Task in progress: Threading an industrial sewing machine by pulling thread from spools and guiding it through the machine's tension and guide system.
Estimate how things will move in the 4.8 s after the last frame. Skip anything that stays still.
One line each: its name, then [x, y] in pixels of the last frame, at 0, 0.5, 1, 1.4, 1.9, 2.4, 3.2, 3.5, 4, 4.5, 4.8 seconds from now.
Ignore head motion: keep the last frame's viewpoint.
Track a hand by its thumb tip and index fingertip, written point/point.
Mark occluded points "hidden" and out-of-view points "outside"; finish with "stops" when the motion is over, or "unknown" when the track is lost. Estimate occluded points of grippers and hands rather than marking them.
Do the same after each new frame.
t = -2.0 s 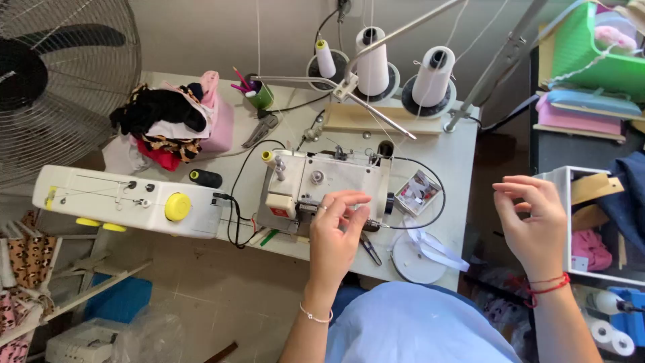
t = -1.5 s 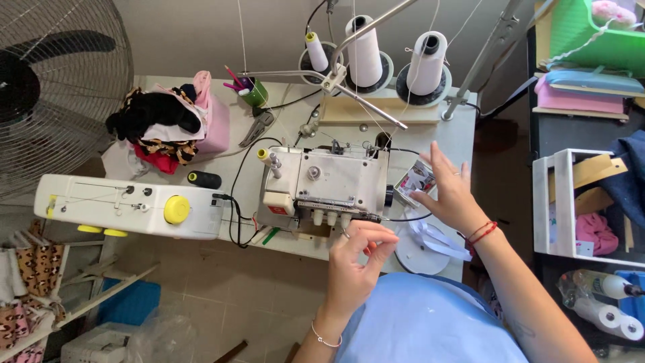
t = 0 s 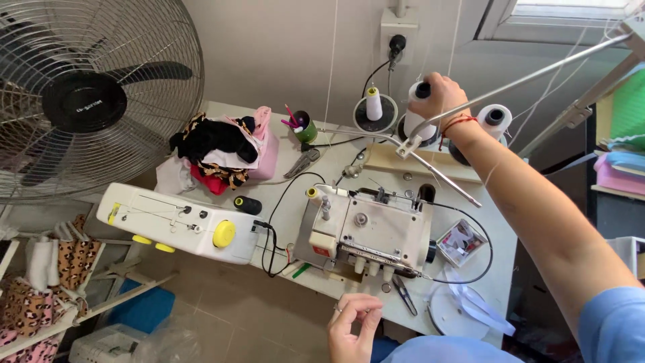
large white thread cone: [421, 113] [480, 135] [603, 277] [597, 348] [571, 336] [610, 308] [615, 310] outside [537, 325] [610, 357] outside
white thread strand: [384, 302] [416, 288] [508, 308] [563, 290] [508, 303] outside [581, 346] [590, 354] [543, 328] [519, 327] [534, 326]
left hand: [376, 307]/[382, 308] [409, 289]/[413, 289] [498, 313]/[500, 312] [559, 312]/[557, 282] [496, 303]/[501, 297] outside outside outside [534, 332]/[539, 326] [526, 340]/[527, 337] [522, 319]/[526, 317]
right hand: [412, 103]/[425, 85] [503, 155]/[527, 124] [630, 320]/outside outside/[644, 323] [599, 362]/[616, 326] outside/[642, 305] outside outside [566, 336]/[577, 311] outside/[637, 324] outside/[591, 334]

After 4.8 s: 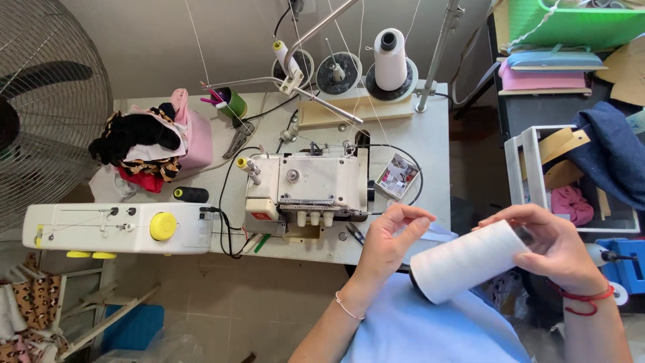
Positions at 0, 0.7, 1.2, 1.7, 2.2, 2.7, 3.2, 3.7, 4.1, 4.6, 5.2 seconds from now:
large white thread cone: [468, 261] [498, 231] [470, 202] [465, 255] [515, 192] [457, 216] [473, 265] [463, 216] [506, 221] [477, 259] [491, 190]
white thread strand: [437, 224] [428, 221] [452, 219] [432, 213] [459, 223] [446, 230] [440, 226] [433, 222] [431, 233] [425, 207] [467, 215]
left hand: [426, 220]/[432, 219] [427, 227]/[430, 223] [450, 240]/[455, 233] [421, 209]/[426, 207] [435, 240]/[440, 238] [436, 235]/[441, 236] [429, 223]/[433, 227] [430, 240]/[442, 238] [427, 233]/[435, 237] [417, 195]/[438, 195] [457, 229]/[461, 226]
right hand: [512, 256]/[494, 220] [564, 230]/[532, 195] [502, 219]/[523, 192] [518, 251]/[494, 214] [577, 217]/[563, 184] [488, 226]/[501, 196] [534, 260]/[504, 221] [495, 227]/[510, 199] [567, 229]/[543, 191] [518, 256]/[503, 219] [540, 207]/[542, 194]

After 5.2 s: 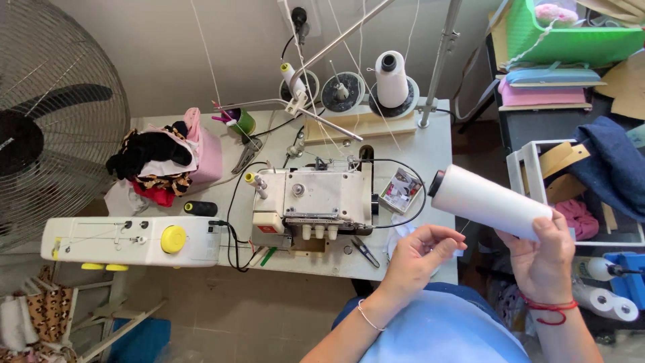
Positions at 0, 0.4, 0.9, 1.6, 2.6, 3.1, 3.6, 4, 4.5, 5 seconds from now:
large white thread cone: [491, 204] [499, 248] [472, 240] [477, 230] [476, 240] [479, 240] [482, 240] [505, 254] [471, 269] [501, 216]
white thread strand: [465, 228] [446, 216] [433, 202] [272, 30] [169, 27] [289, 108] [376, 166] [429, 202] [456, 210] [441, 224]
left hand: [455, 242]/[460, 239] [441, 215]/[446, 213] [430, 201]/[432, 197] [262, 45]/[256, 32] outside unknown
right hand: [539, 221]/[541, 208] [557, 252]/[536, 216] [511, 249]/[516, 216] [516, 232]/[520, 207] [514, 242]/[519, 213] unknown

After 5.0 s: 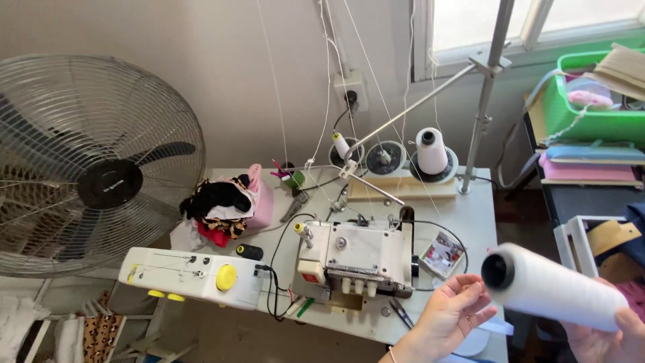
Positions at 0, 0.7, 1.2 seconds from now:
large white thread cone: [552, 288] [559, 274] [515, 324]
white thread strand: [484, 287] [538, 300] [507, 286]
left hand: [478, 285]/[477, 281] [521, 313]/[518, 305] [498, 273]/[504, 267]
right hand: [616, 308]/[594, 285] [573, 301]/[587, 290] [566, 337]/[556, 304]

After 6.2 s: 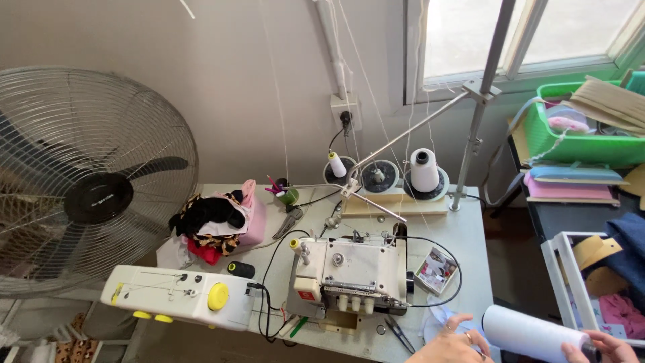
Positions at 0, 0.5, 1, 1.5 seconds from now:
large white thread cone: [534, 336] [563, 327] [585, 299] [573, 346]
white thread strand: [479, 331] [452, 325] [549, 324] [494, 299]
left hand: outside [444, 337]/[441, 317] [526, 338]/[533, 337] [492, 304]/[478, 313]
right hand: [560, 344]/[584, 336] [617, 356]/[631, 341] outside/[626, 313] outside/[620, 331]

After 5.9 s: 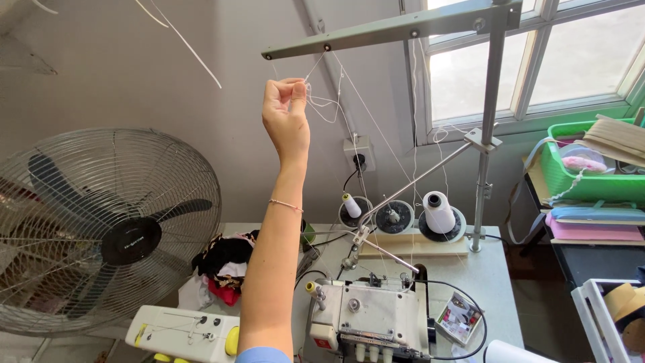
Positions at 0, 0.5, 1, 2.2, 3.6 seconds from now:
large white thread cone: hidden hidden outside [504, 343] [504, 343]
black thread snips: hidden hidden outside outside [447, 216]
white thread strand: [317, 99] [330, 87] [328, 109] hidden hidden
left hand: [299, 84]/[298, 95] [334, 101]/[321, 90] [322, 130]/[307, 111] outside outside

